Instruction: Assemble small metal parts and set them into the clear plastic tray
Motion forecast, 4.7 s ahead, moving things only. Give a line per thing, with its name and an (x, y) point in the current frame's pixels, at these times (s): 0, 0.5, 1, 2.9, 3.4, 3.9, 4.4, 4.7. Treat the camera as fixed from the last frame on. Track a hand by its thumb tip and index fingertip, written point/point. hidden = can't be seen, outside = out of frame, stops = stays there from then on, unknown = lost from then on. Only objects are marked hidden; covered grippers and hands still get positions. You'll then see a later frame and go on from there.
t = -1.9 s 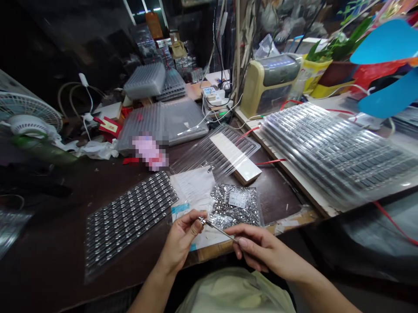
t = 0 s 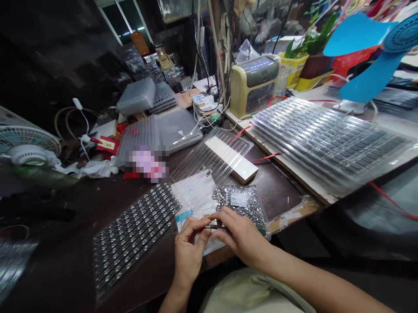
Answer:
green-handled screwdriver: (257, 230) (258, 232) (255, 230) (269, 171) stops
plastic bag of small metal parts: (240, 205) (240, 205) (240, 205) (229, 200) (237, 197) (230, 206) stops
small metal part: (212, 226) (212, 226) (204, 226) hidden (166, 226) (119, 253) (94, 293) (106, 283)
left hand: (210, 229)/(211, 223) (209, 228)/(210, 222) (204, 229)/(208, 222) (173, 218)/(176, 218) (158, 233)/(166, 227) (121, 257)/(121, 249) (86, 299)/(95, 291) (93, 297)/(101, 288)
right hand: (214, 228)/(212, 225) (213, 228)/(211, 223) (211, 230)/(207, 227) (235, 202)/(228, 198) (222, 210)/(218, 215) (222, 211)/(219, 208) stops

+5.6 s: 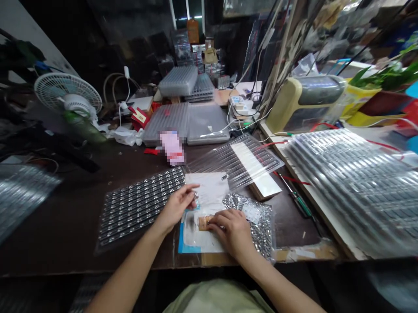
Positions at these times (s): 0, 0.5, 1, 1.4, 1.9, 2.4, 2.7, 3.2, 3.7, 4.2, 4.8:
small metal part: (195, 196) (190, 222) (201, 220) (206, 222) (200, 215) (200, 216) (199, 210) (214, 223) (207, 216) (185, 197) hidden
small metal part: (225, 177) (225, 177) (225, 177) (225, 177) (225, 177) (225, 177) (225, 177) (225, 177) (225, 177) (225, 177) (205, 184)
left hand: (197, 191)/(200, 187) (190, 223)/(193, 220) (201, 221)/(204, 217) (206, 223)/(210, 219) (199, 215)/(203, 215) (199, 215)/(203, 214) (201, 212)/(204, 211) (215, 223)/(218, 220) (205, 213)/(208, 211) (186, 197)/(188, 196) (205, 184)/(208, 180)
right hand: (211, 222)/(212, 223) (221, 218)/(213, 210) (229, 217)/(227, 216) (232, 217)/(226, 213) (209, 221)/(208, 221) (210, 221)/(205, 215) (229, 223)/(220, 217) (231, 220)/(227, 220) (232, 219)/(224, 215) (206, 221)/(205, 222) (232, 225)/(221, 217)

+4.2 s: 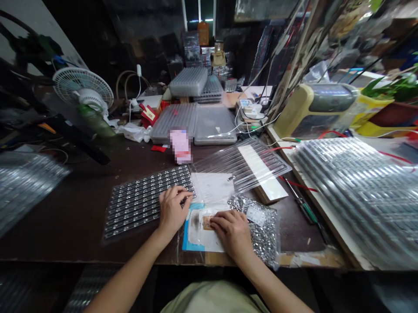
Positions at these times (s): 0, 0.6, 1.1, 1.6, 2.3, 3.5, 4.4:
small metal part: (231, 179) (212, 184) (213, 220) (215, 222) (207, 214) hidden hidden
left hand: (192, 196)/(195, 195) (213, 184)/(215, 180) (210, 221)/(213, 219) (213, 222)/(216, 221) (205, 215)/(208, 214) (240, 245)/(244, 245) (239, 244)/(243, 245)
right hand: (212, 221)/(211, 221) (237, 226)/(227, 218) (235, 216)/(233, 217) (233, 218)/(230, 218) (248, 217)/(236, 208) (246, 206)/(244, 209) (254, 215)/(251, 218)

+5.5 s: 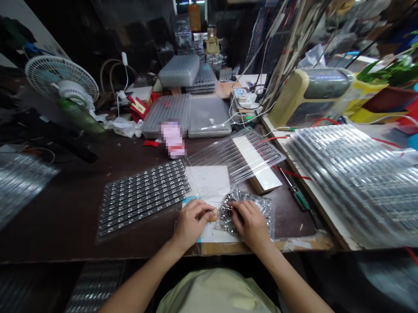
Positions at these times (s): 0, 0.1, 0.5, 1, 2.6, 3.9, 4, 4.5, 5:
clear tray filled with metal parts: (144, 196) (144, 196) (144, 196) (144, 196) (144, 196) (130, 203) (130, 205) (75, 278) outside
plastic bag of small metal parts: (246, 215) (245, 215) (245, 215) (241, 206) stops
small metal part: (214, 210) (215, 214) (203, 205) (190, 195) hidden hidden hidden hidden hidden
left hand: (211, 211)/(214, 210) (215, 214)/(219, 212) (215, 215)/(219, 214) (192, 192)/(191, 191) (177, 205)/(182, 203) (88, 209)/(91, 202) (88, 209)/(92, 201) outside/(29, 306) outside
right hand: (233, 209)/(228, 207) (233, 210)/(228, 207) (232, 210)/(227, 207) (210, 213)/(211, 215) (233, 94)/(235, 91) (175, 181)/(178, 175) (175, 180)/(178, 175) (130, 208)/(133, 202) (67, 278)/(85, 265)

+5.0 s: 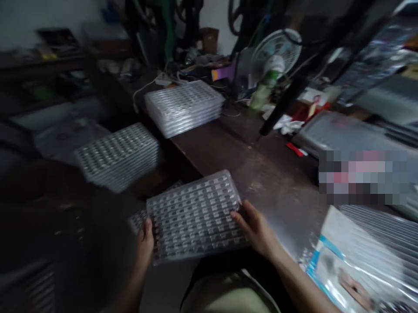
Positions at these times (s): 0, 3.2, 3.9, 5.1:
empty clear plastic tray: (372, 248) hidden (278, 203) (288, 203)
smartphone with pink screen: (358, 172) (358, 172) (358, 172) (345, 169)
left hand: (146, 222)/(152, 221) outside (273, 226)/(276, 224) (332, 188)/(309, 172)

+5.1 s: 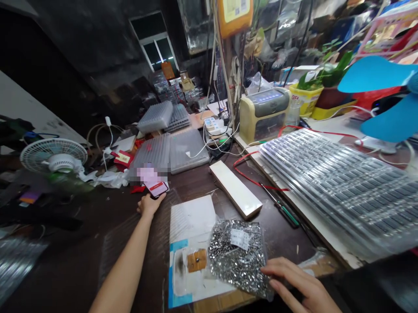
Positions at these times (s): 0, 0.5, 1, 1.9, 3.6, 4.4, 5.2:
clear tray filled with metal parts: (340, 187) (340, 187) (346, 184) (256, 180) (212, 190) (210, 194) (213, 190)
clear plastic tray cover: hidden (343, 177) (349, 182) (256, 178) (209, 188) (215, 139) hidden
left hand: (164, 193)/(153, 195) (208, 171)/(205, 164) (294, 140)/(277, 144) (203, 160)/(204, 158) (186, 252)/(179, 219) (171, 228)/(164, 209) (186, 231)/(180, 214)
right hand: (269, 282)/(260, 275) outside outside unknown

